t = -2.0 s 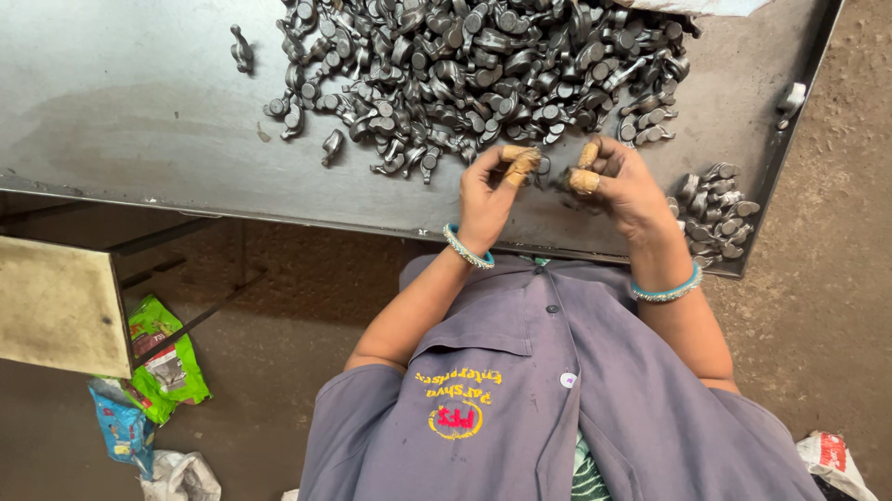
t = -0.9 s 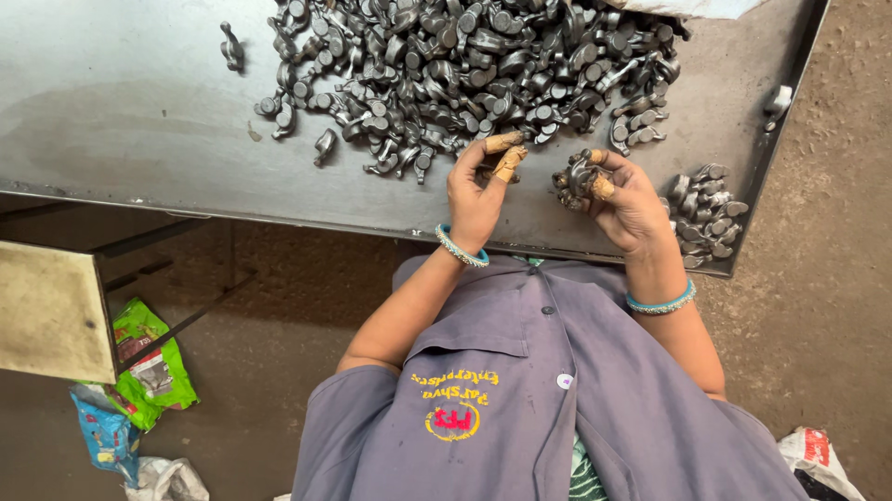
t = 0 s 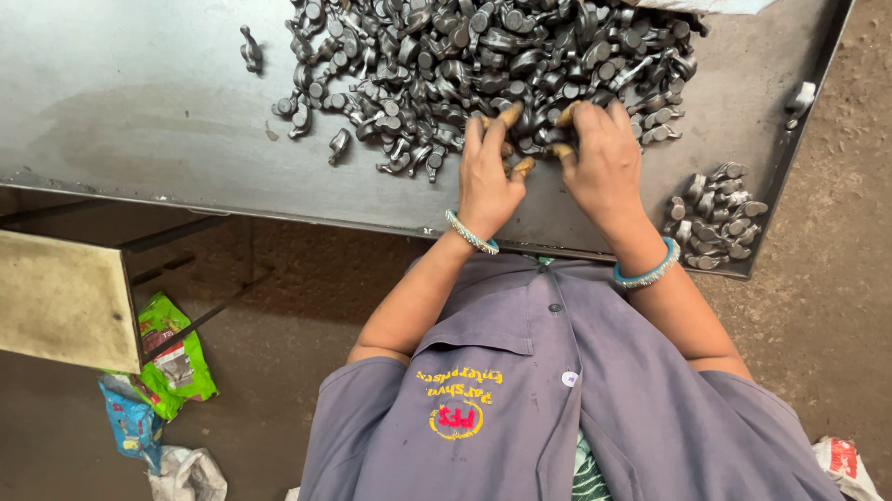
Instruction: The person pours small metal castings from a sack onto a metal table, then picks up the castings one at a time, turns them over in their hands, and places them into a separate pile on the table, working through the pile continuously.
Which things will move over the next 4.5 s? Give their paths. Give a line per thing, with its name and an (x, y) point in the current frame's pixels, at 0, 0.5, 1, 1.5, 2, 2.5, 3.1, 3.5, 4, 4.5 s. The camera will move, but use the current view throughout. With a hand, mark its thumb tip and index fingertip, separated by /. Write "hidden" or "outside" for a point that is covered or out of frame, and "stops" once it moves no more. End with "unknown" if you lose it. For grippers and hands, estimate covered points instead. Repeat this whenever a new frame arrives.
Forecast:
small steel casting: hidden (585, 170) (587, 166) (618, 194) hidden hidden hidden hidden hidden hidden
small steel casting: hidden hidden hidden (582, 166) (582, 166) (605, 177) (594, 137) hidden hidden hidden
small steel casting: hidden hidden (560, 151) (556, 154) (556, 154) (556, 154) (556, 154) (542, 160) (594, 175) (582, 185)
left hand: (519, 168)/(510, 112) (546, 187)/(548, 146) (540, 182)/(534, 149) (540, 179)/(535, 145) (536, 180)/(531, 147) (537, 181)/(530, 149) (523, 181)/(517, 147) (515, 179)/(514, 144) (566, 196)/(554, 156) (558, 184)/(557, 175)
right hand: (562, 150)/(569, 123) (592, 197)/(608, 177) (581, 191)/(619, 166) (627, 201)/(623, 173) (599, 165)/(626, 123) (618, 185)/(623, 161) (603, 179)/(611, 152) (552, 175)/(554, 151) (619, 180)/(642, 148) (596, 189)/(595, 167)

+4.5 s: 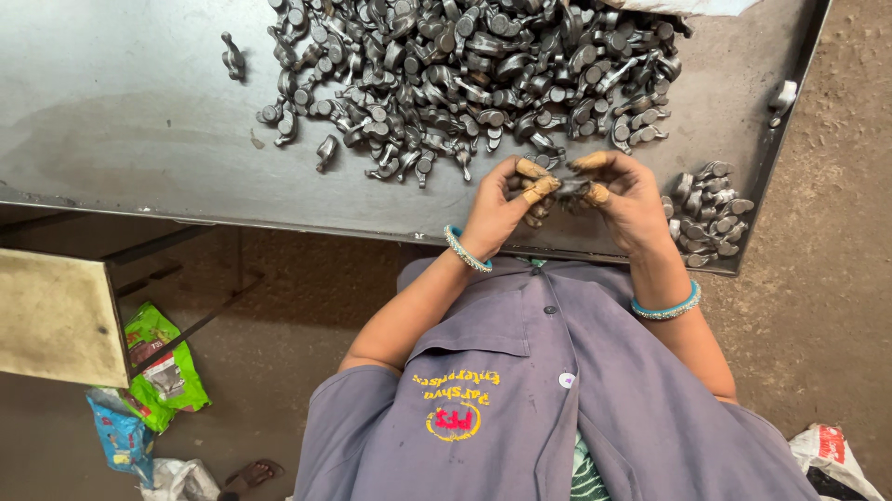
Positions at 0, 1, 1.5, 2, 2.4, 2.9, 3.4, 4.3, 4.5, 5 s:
small steel casting: (544, 143) (544, 143) (544, 143) (544, 143) (539, 140) (553, 174) (580, 169) (576, 199) (659, 58) hidden
small steel casting: hidden hidden hidden hidden hidden hidden (528, 159) (537, 157) (537, 157) (555, 165)
left hand: (548, 184)/(547, 175) (531, 182)/(521, 147) (545, 193)/(543, 177) (526, 180)/(527, 161) (506, 170)/(482, 109) (511, 178)/(492, 123) (529, 192)/(516, 151) (547, 198)/(539, 179) (529, 189)/(522, 163) (513, 187)/(499, 148)
right hand: (586, 188)/(584, 167) (563, 180)/(573, 159) (593, 180)/(600, 154) (573, 167)/(581, 149) (534, 159)/(542, 133) (554, 195)/(553, 172) (594, 181)/(613, 154) (591, 188)/(599, 173) (613, 146)/(637, 118) (564, 173)/(573, 156)

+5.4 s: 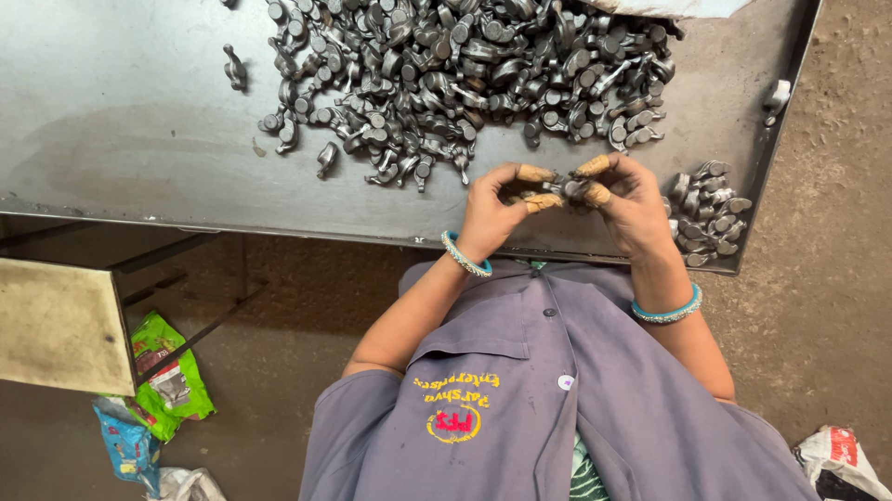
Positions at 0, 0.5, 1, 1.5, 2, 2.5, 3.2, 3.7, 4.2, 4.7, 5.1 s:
small steel casting: (569, 188) (598, 153) hidden hidden hidden hidden hidden hidden hidden hidden hidden
small steel casting: hidden (555, 180) (563, 178) (575, 181) hidden hidden hidden hidden hidden hidden hidden
small steel casting: hidden hidden hidden hidden hidden (508, 160) (592, 171) hidden hidden hidden hidden
small steel casting: hidden hidden hidden hidden hidden hidden hidden hidden (458, 153) (449, 180) (449, 180)
small steel casting: hidden hidden hidden hidden hidden hidden hidden hidden (577, 194) (565, 214) (626, 50)
left hand: (540, 199)/(547, 176) (533, 200)/(519, 176) (499, 182)/(501, 150) (473, 180)/(464, 144) (388, 193)/(329, 139) (426, 193)/(385, 144) (517, 183)/(508, 136) (528, 192)/(516, 145) (533, 198)/(523, 162) (548, 195)/(554, 178) (510, 172)/(507, 153)
right hand: (587, 188)/(589, 175) (599, 171)/(616, 150) (563, 189)/(583, 167) (598, 187)/(584, 170) (478, 175)/(482, 133) (510, 182)/(518, 163) (614, 170)/(603, 160) (610, 170)/(618, 140) (585, 202)/(596, 179) (589, 209)/(577, 194) (611, 166)/(622, 134)

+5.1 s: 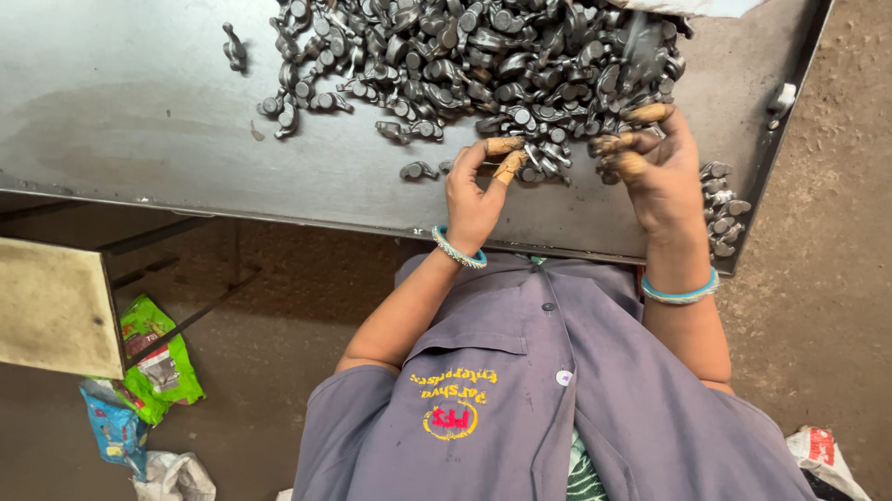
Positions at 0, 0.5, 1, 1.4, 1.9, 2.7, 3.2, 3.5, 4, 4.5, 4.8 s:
small steel casting: hidden (560, 169) (558, 193) hidden hidden hidden hidden hidden hidden hidden hidden
small steel casting: hidden hidden hidden hidden (589, 170) (606, 99) hidden hidden hidden hidden hidden
small steel casting: hidden hidden hidden hidden (529, 171) (548, 174) (556, 191) (558, 183) (563, 194) hidden hidden
left hand: (513, 163)/(511, 143) (536, 183)/(531, 140) (541, 203)/(545, 180) (530, 191)/(513, 156) (525, 196)/(520, 152) (526, 196)/(515, 163) (518, 181)/(512, 157) (517, 181)/(515, 157) (518, 175)/(514, 152) (509, 187)/(499, 149) (513, 185)/(507, 152)
right hand: (615, 161)/(628, 128) (585, 169)/(595, 152) (586, 181)/(591, 172) (570, 168)/(585, 129) (591, 185)/(610, 152) (604, 172)/(621, 150) (552, 209)/(559, 182) (566, 192)/(568, 173) (582, 198)/(572, 185) (564, 167)/(560, 148) (566, 175)/(569, 156)

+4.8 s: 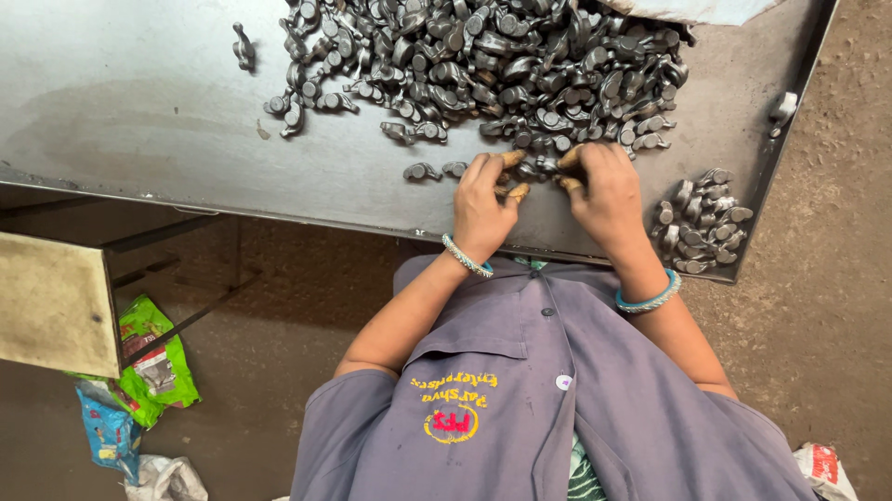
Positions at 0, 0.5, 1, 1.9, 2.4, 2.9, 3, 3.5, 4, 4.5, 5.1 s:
small steel casting: (548, 166) (559, 193) (565, 199) hidden hidden hidden hidden hidden hidden hidden hidden
small steel casting: hidden hidden hidden hidden hidden (543, 182) (544, 180) (573, 183) (572, 197) hidden hidden
small steel casting: hidden hidden hidden hidden hidden hidden hidden (528, 158) (532, 163) (532, 169) (550, 185)
left hand: (515, 191)/(510, 158) (531, 198)/(527, 165) (533, 204)/(535, 169) (515, 183)/(519, 156) (542, 184)/(540, 177) (497, 172)/(484, 134) (497, 171)/(485, 127) (507, 175)/(505, 144) (510, 182)/(508, 152) (507, 188)/(502, 155) (540, 199)/(533, 176)
right hand: (569, 182)/(572, 164) (578, 207)/(585, 185) (587, 202)/(589, 182) (569, 173)/(579, 154) (582, 184)/(584, 175) (559, 172)/(579, 140) (533, 194)/(552, 163) (587, 192)/(605, 161) (581, 177)/(586, 174) (563, 179)/(555, 152) (577, 181)/(577, 169)

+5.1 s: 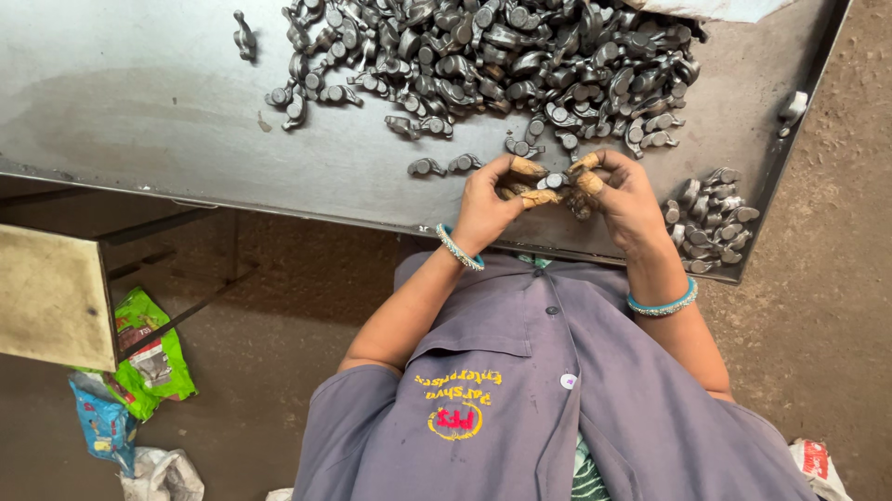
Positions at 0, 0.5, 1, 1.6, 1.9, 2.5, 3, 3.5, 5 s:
small steel casting: hidden hidden (521, 152) (574, 195) (666, 63) hidden hidden hidden hidden
small steel casting: hidden hidden hidden (534, 173) (537, 172) (559, 185) (598, 180) hidden hidden
left hand: (542, 196)/(536, 172) (526, 198)/(519, 154) (454, 186)/(398, 105) (529, 197)/(513, 139) (525, 197)/(514, 136) (517, 198)/(506, 138) (511, 180)/(498, 150) (513, 167)/(506, 149) (511, 193)/(492, 154)
right hand: (580, 178)/(580, 166) (572, 187)/(571, 165) (522, 168)/(520, 138) (592, 191)/(584, 162) (617, 145)/(626, 101) (553, 202)/(570, 181) (614, 186)/(604, 168) (636, 143)/(647, 111) (538, 168)/(553, 138)

